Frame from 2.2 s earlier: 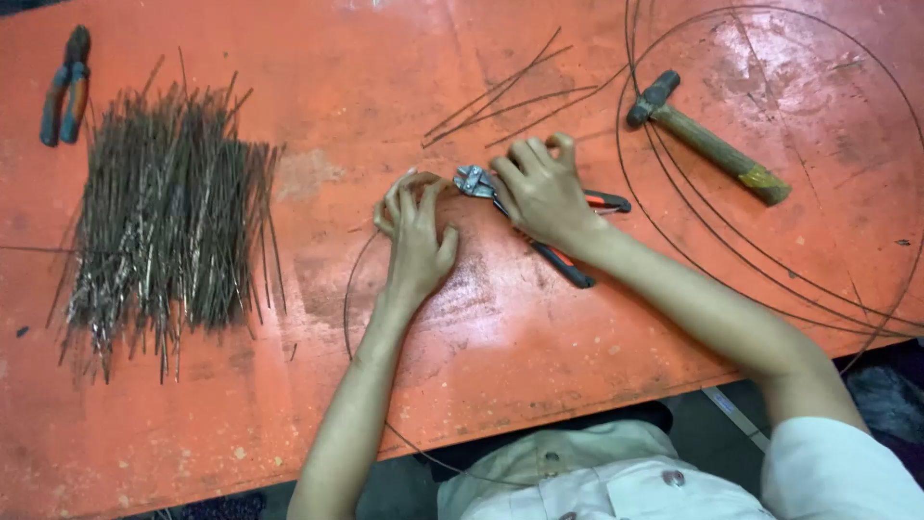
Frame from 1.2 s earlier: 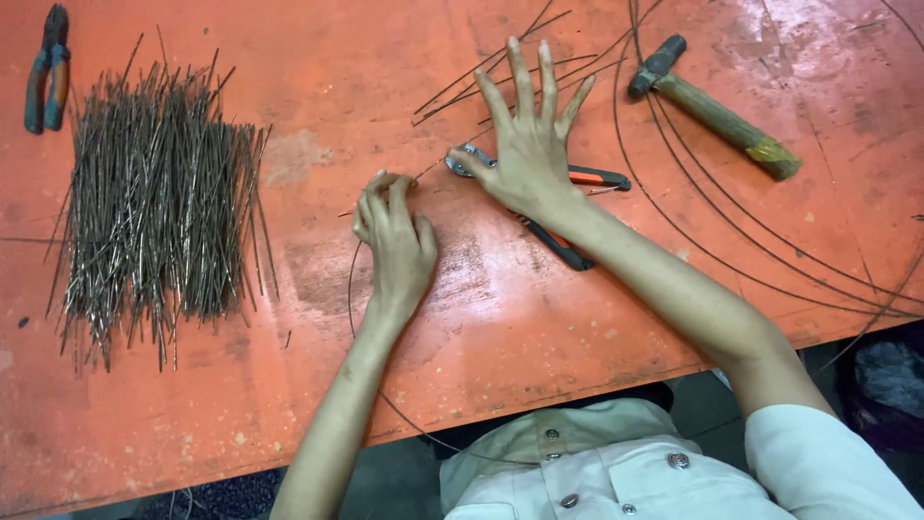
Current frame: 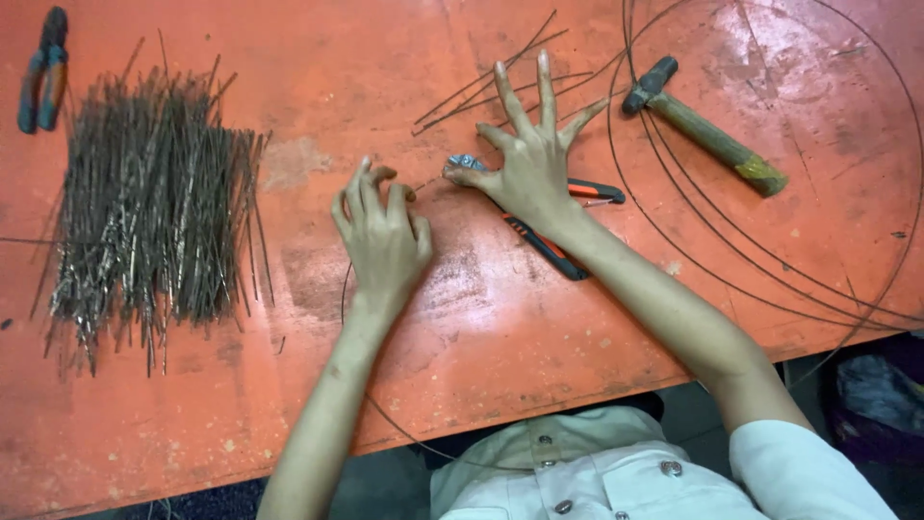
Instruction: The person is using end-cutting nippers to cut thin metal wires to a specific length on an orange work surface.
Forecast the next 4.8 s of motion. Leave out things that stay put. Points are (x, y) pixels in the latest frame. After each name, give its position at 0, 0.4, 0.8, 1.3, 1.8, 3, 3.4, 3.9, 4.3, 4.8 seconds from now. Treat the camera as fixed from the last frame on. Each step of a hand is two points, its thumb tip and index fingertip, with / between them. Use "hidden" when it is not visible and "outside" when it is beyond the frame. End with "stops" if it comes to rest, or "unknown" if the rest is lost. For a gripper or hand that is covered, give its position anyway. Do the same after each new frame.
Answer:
orange and black wire cutters: (525, 211) (525, 211) (525, 211) (525, 211) (526, 204) (509, 206) (482, 224) (475, 219) (491, 228) (492, 217)
long curved metal wire: (344, 296) (352, 308) (370, 391) (370, 390) (370, 391) (366, 383) (366, 387) (366, 387) (363, 391) (368, 397)
left hand: (409, 219)/(410, 205) (424, 191)/(408, 192) (420, 190)/(400, 203) (417, 190)/(405, 205) (405, 188)/(389, 216) (388, 186)/(382, 201) (394, 186)/(389, 202) (399, 186)/(393, 200) (414, 196)/(406, 210) (411, 194)/(400, 205)
right hand: (432, 181)/(471, 122) (441, 175)/(472, 82) (443, 162)/(485, 152) (470, 173)/(494, 92) (528, 238)/(554, 171) (533, 238)/(542, 240) (502, 259)/(517, 267) (500, 248)/(518, 259) (512, 261)/(519, 267) (511, 256)/(517, 262)

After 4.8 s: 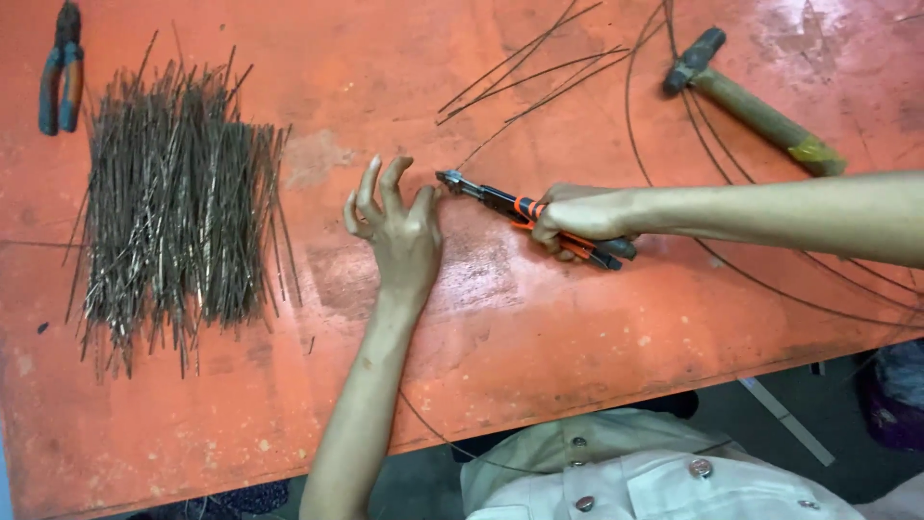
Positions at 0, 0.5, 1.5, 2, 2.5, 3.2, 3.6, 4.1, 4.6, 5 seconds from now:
orange and black wire cutters: (528, 211) (527, 203) (560, 206) stops
long curved metal wire: (403, 397) (406, 394) (469, 366) (732, 241) (823, 184) (786, 154) (755, 156) (767, 120) (747, 118) (812, 107)
small bunch of short wire pieces: (520, 72) (520, 72) (520, 72) (520, 72) (520, 72) (520, 72) (520, 72) (520, 72) (529, 65) (456, 60)
left hand: (440, 188)/(430, 200) (438, 185)/(429, 197) (407, 139)/(400, 150) (467, 77)/(489, 86) (611, 116)/(588, 136) (700, 141)/(674, 147) (673, 147)/(661, 136) (538, 96)/(522, 71) (497, 89)/(480, 73) (488, 91)/(471, 41)
right hand: (547, 251)/(553, 257) (544, 240)/(548, 246) (563, 242)/(576, 203) (600, 234)/(615, 224) (699, 183)/(714, 176) (805, 144)/(814, 138) (775, 153)/(781, 155) (638, 118)/(631, 110) (601, 112)/(617, 104) (612, 99)/(632, 97)

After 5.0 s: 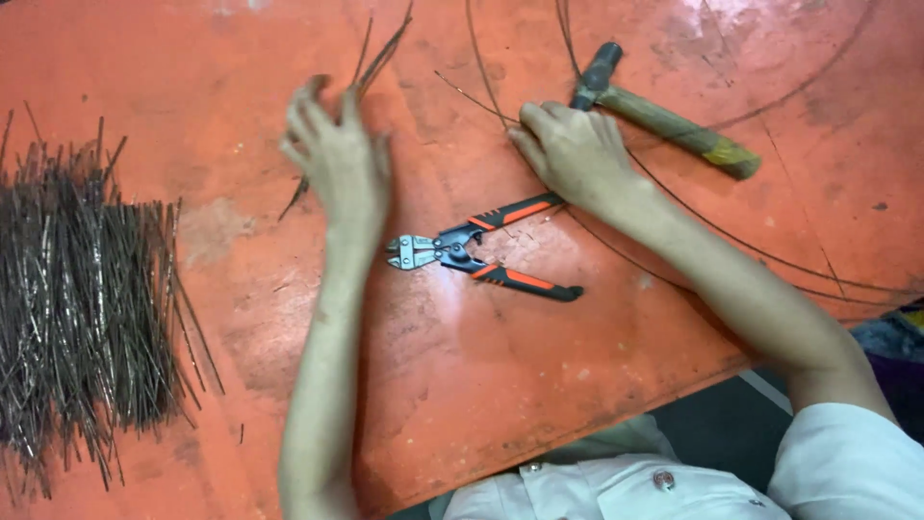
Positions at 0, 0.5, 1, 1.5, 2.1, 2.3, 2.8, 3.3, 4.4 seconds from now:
orange and black wire cutters: (469, 250) (469, 250) (469, 250) (469, 250) (471, 249) (458, 247) (438, 245) stops
long curved metal wire: (707, 127) (611, 251) (612, 244) (538, 180) (525, 129) (535, 106) (453, 273) (447, 333) (411, 327)
left hand: (385, 137)/(352, 92) (526, 154)/(514, 139) (524, 157)/(506, 140) (520, 159)/(504, 137) (511, 225)/(502, 201) (500, 219)/(485, 195) (335, 127)/(333, 112) (296, 230)/(300, 216) (325, 235)/(311, 224)
right hand: (513, 132)/(535, 128) (731, 66)/(733, 69) (624, 120)/(632, 106) (548, 195)/(549, 172) (536, 141)/(537, 143) (553, 130)/(532, 120) (504, 309)/(482, 288) (420, 285)/(420, 263) (258, 133)/(228, 100)

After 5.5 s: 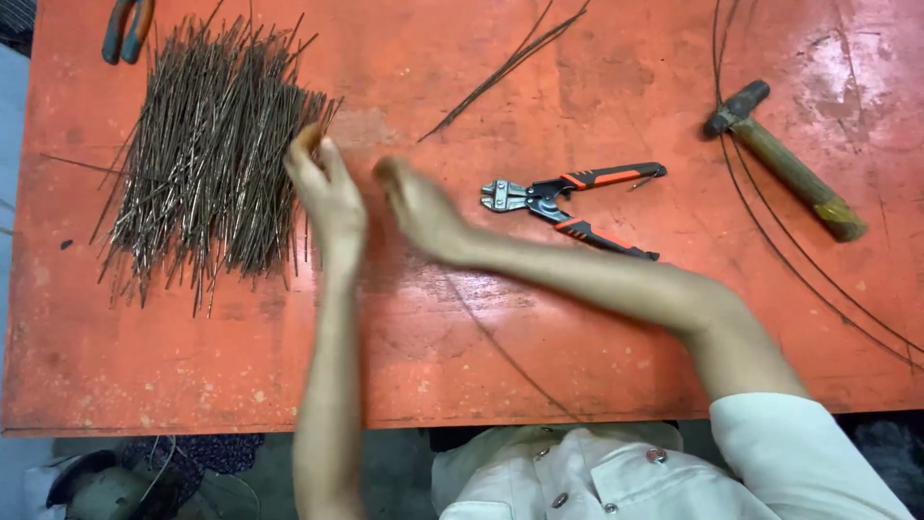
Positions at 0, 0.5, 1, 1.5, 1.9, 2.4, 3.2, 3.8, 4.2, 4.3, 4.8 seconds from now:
long curved metal wire: (450, 286) (324, 361) (340, 464) (180, 364) (231, 316) (259, 302) (366, 222) (415, 209) (383, 183) (384, 183) (395, 190)
left hand: (332, 142)/(323, 130) (242, 183)/(252, 179) (221, 280)/(221, 281) (229, 279)/(235, 269) (320, 254)/(304, 247) (357, 249)/(328, 214) (363, 222)/(353, 220) (412, 221)/(403, 210) (344, 201)/(339, 207) (343, 198)/(337, 205) (367, 203)/(359, 197)
right hand: (389, 190)/(373, 174) (338, 220)/(340, 224) (323, 103)/(312, 95) (326, 181)/(301, 164) (374, 212)/(347, 174) (375, 215)/(359, 210) (435, 166)/(411, 164) (455, 198)/(435, 190) (605, 160)/(600, 140) (638, 166)/(631, 155) (669, 155)/(652, 144)

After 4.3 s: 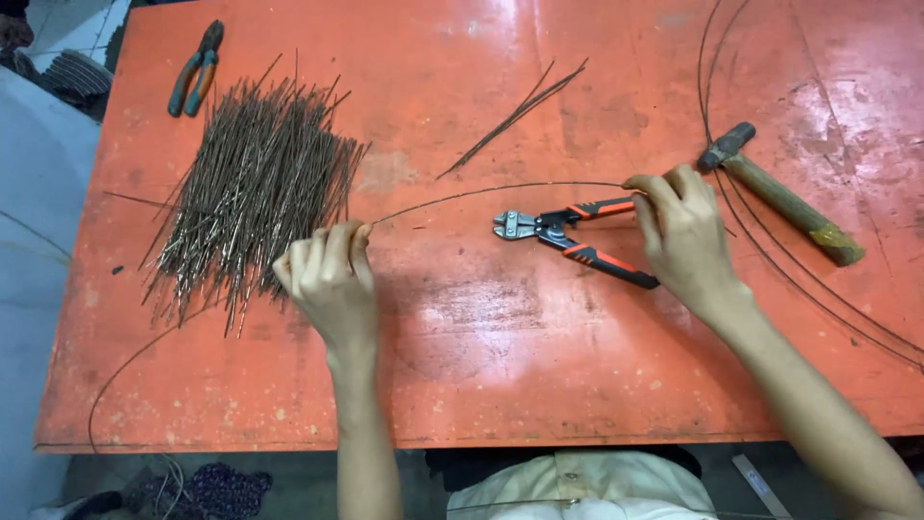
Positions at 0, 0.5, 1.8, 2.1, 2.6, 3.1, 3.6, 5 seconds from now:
long curved metal wire: (404, 211) (414, 217) (495, 147) (495, 163) (494, 178) (500, 180) (494, 177) (501, 186)
left hand: (368, 224)/(363, 231) (389, 228)/(382, 223) (481, 151)/(475, 163) (488, 168)/(476, 175) (491, 180)/(478, 190) (495, 183)/(481, 192) (489, 182)/(473, 168) (502, 184)/(476, 198)
right hand: (633, 195)/(626, 185) (661, 185)/(644, 175) (574, 127)/(609, 120) (587, 128)/(605, 137) (574, 151)/(609, 157) (579, 147)/(612, 160) (583, 142)/(619, 160) (610, 137)/(631, 163)

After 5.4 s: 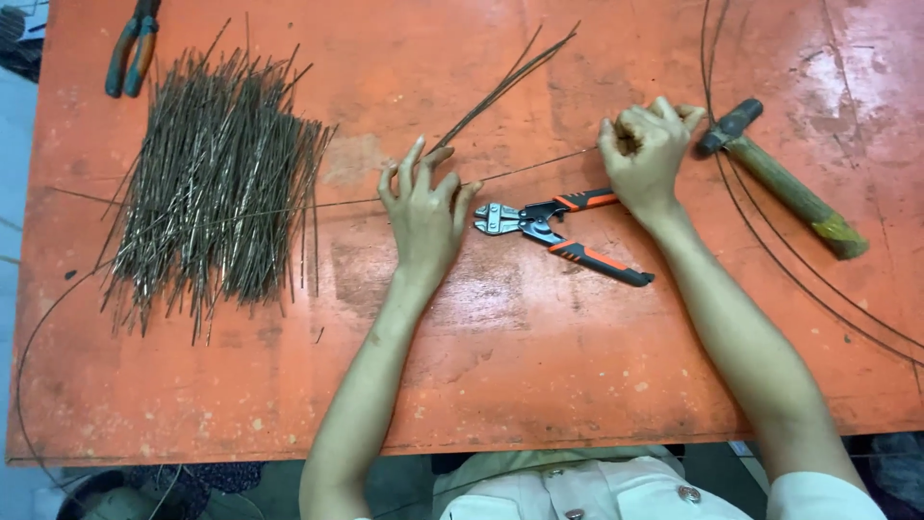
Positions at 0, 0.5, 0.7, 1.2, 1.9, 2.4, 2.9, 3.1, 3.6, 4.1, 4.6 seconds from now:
right hand: (605, 125)/(625, 148) (605, 124)/(627, 153) (609, 120)/(627, 153) (609, 121)/(627, 154) (606, 122)/(624, 154) (608, 121)/(625, 156) (606, 120)/(623, 152) (609, 118)/(629, 154) (611, 120)/(627, 154) (602, 126)/(611, 138) (559, 158)/(594, 171)

